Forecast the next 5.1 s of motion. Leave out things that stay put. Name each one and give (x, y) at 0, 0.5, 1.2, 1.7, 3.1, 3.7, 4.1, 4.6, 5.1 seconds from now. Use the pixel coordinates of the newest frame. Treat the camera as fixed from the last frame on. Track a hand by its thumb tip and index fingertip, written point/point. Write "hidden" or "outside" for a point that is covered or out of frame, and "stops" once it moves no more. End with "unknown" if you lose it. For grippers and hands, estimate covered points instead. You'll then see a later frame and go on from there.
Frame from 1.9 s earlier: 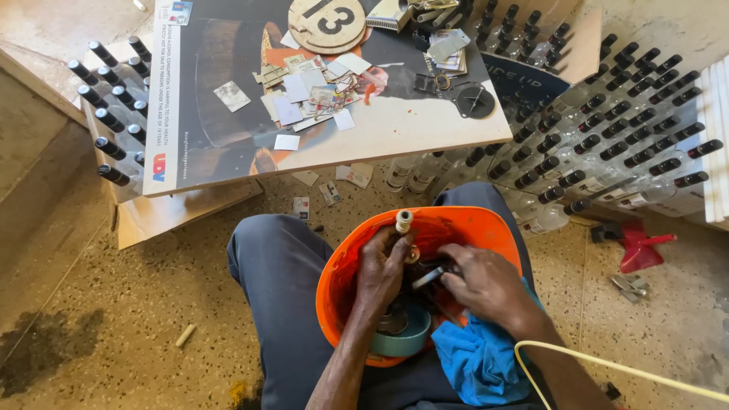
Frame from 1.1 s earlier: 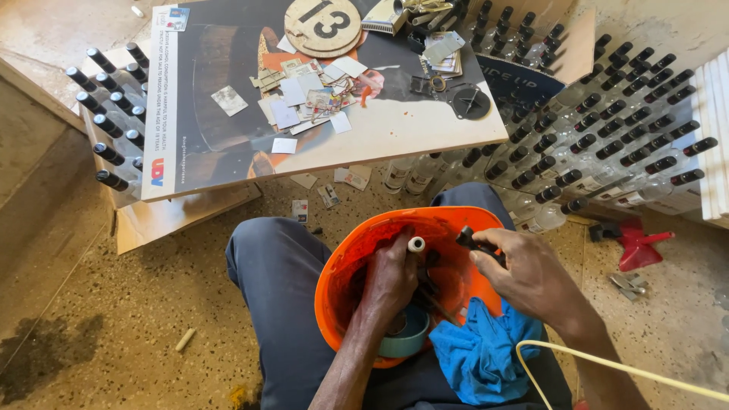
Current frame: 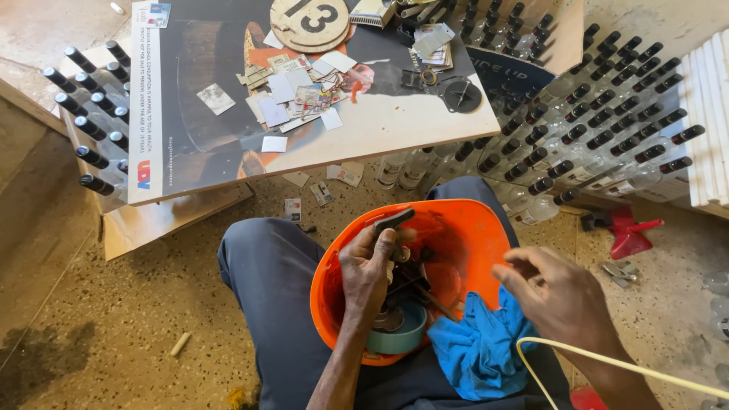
blue cloth: (481, 351) (478, 356) (408, 276) (404, 282) (396, 294) (411, 281) (472, 271) (419, 288) (410, 293)
black plastic tap handle: (392, 221) (395, 222) (401, 224) (406, 226) (412, 229) (408, 235) (406, 236) (411, 243) (402, 238)
left hand: (391, 233)/(400, 220) (396, 235)/(403, 223) (401, 240)/(408, 222) (401, 243)/(398, 226) (403, 256)/(404, 236) (407, 250)/(409, 234) (394, 242)/(394, 218) (414, 252)/(417, 226) (416, 257)/(426, 242)
right hand: (502, 276)/(509, 264) (493, 342)/(483, 320) (424, 238)/(411, 228) (423, 239)/(416, 227) (413, 259)/(412, 244) (427, 237)/(430, 231) (489, 231)/(482, 218) (426, 234)/(421, 223) (415, 255)/(411, 235)

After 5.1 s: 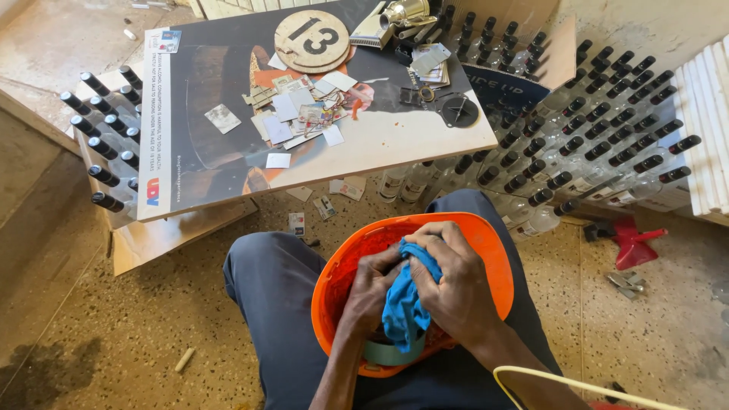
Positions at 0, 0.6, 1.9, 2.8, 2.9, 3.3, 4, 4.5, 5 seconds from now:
blue cloth: (407, 296) (427, 300) (417, 303) (441, 304) (446, 297) (428, 314) (442, 311) (439, 331) (475, 345)
black plastic tap handle: (401, 245) (391, 239) (414, 252) (416, 253) (427, 248) (426, 248) (426, 254) (424, 257) (463, 267)
left hand: (415, 264)/(425, 249) (397, 251)/(407, 230) (416, 262)/(419, 238) (414, 268)/(401, 253) (416, 269)/(410, 259) (418, 270)/(412, 259) (421, 275)/(417, 243) (418, 270)/(418, 255) (401, 256)/(404, 242)
right hand: (413, 261)/(409, 241) (441, 256)/(438, 242) (425, 255)/(430, 250) (442, 258)/(432, 252) (451, 254)/(438, 248) (438, 269)/(424, 257) (455, 271)/(449, 254) (443, 285)/(438, 277) (473, 287)/(479, 305)

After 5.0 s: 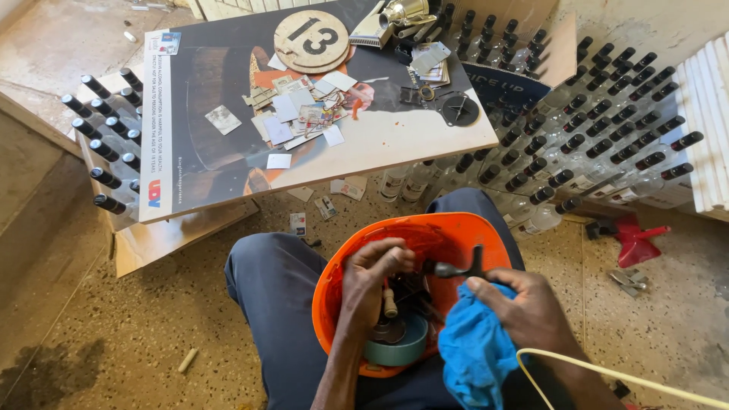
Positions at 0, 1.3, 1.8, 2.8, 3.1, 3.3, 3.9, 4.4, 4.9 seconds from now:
blue cloth: (476, 346) (522, 334) (495, 166) (502, 237) (503, 246) (511, 240) (471, 270) (440, 290) (460, 298)
black plastic tap handle: (462, 268) (510, 253) (470, 194) (429, 133) stops
black plastic tap handle: hidden hidden (430, 258) (435, 268) (434, 273) (428, 271) (427, 264) (440, 260) (430, 264)
left hand: (401, 257)/(403, 244) (442, 269)/(442, 261) (433, 255)/(431, 240) (434, 266)/(434, 247) (432, 270)/(434, 249) (425, 265)/(428, 246) (421, 271)/(427, 260) (428, 273)/(432, 265) (419, 262)/(427, 257)
right hand: (473, 287)/(480, 305) (523, 273)/(512, 280) (500, 153)/(498, 161) (494, 237)/(507, 230) (488, 255)/(502, 235) (509, 243)/(514, 236) (474, 251)/(479, 248) (432, 282)/(445, 290) (445, 277)/(444, 267)

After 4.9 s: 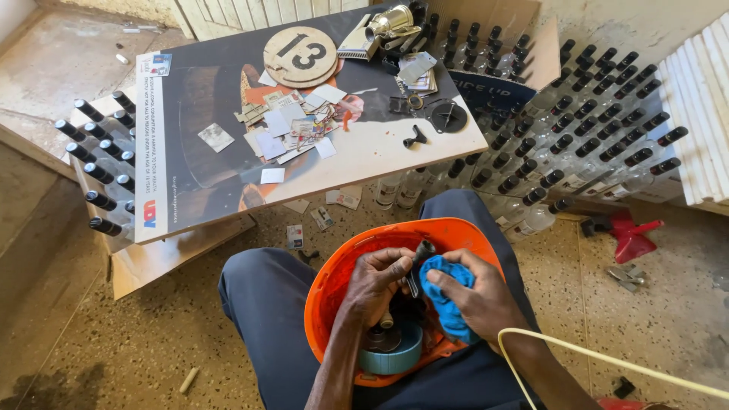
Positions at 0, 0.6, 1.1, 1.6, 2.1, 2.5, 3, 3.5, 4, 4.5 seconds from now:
blue cloth: (449, 296) (463, 260) (443, 271) (462, 265) (425, 286) (427, 305) (482, 272) (443, 271) (453, 308) (459, 305)
black plastic tap handle: (418, 264) (413, 261) (409, 262) (415, 279) (412, 272) (410, 266) (413, 254) (407, 256) (411, 261) (412, 260)
left hand: (408, 262)/(415, 258) (404, 265)/(406, 251) (401, 260)/(402, 237) (409, 265)/(414, 243) (408, 267)/(413, 260) (389, 255)/(399, 250) (402, 264)/(398, 253) stops
right hand: (432, 276)/(432, 266) (447, 258)/(451, 242) (429, 273)/(433, 245) (446, 256)/(459, 244) (422, 281)/(422, 275) (431, 275)/(397, 279) (491, 244)/(483, 235) (437, 263)/(434, 247) (442, 289)/(436, 266) (446, 277)/(437, 268)

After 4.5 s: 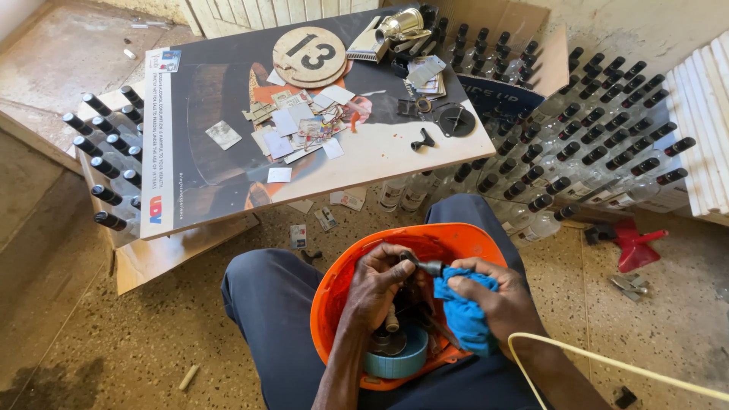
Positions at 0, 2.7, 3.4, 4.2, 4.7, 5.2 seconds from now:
blue cloth: (467, 310) (463, 322) (459, 320) (460, 320) (479, 327) (546, 204)
black plastic tap handle: (420, 264) (422, 275) (404, 273) (421, 303) (441, 304) (518, 173)
left hand: (411, 268)/(408, 256) (393, 321)/(397, 339) (408, 289)/(410, 280) (408, 298)/(403, 283) (424, 296)/(421, 279) (405, 295)/(399, 282)
right hand: (455, 282)/(446, 272) (450, 291)/(440, 287) (437, 305)/(430, 297) (431, 320)/(434, 315) (455, 288)/(441, 298) (535, 170)/(551, 190)

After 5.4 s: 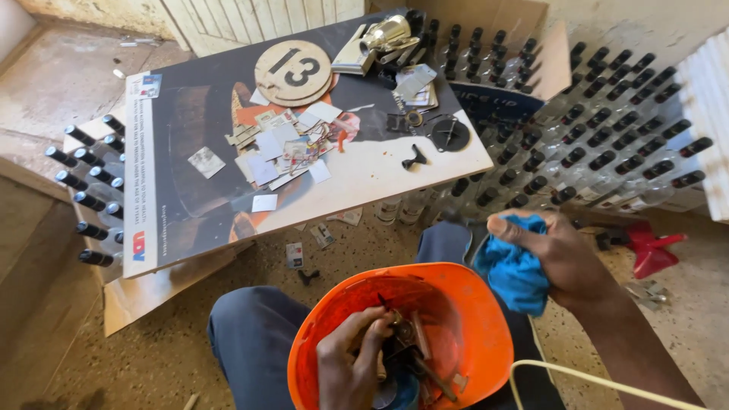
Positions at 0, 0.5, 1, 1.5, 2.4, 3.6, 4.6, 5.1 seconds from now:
blue cloth: (515, 264) (475, 310) (453, 325) (440, 336) (497, 220) (515, 354) (433, 397) (443, 383)
black plastic tap handle: (480, 245) (412, 306) (422, 303) (415, 307) (468, 176) (434, 161) stops
left hand: (383, 328)/(382, 315) (401, 297)/(402, 294) (421, 314)/(413, 307) (414, 324)/(411, 319) (387, 330)/(380, 317) (390, 387)/(383, 352) (341, 348)/(332, 320) (355, 354)/(342, 318)
right hand: (496, 224)/(497, 262) (460, 275)/(455, 301) (429, 315)/(442, 299) (424, 340)/(426, 312) (488, 188)/(493, 206) (493, 314)/(478, 315) (408, 378)/(396, 332) (421, 360)/(416, 322)

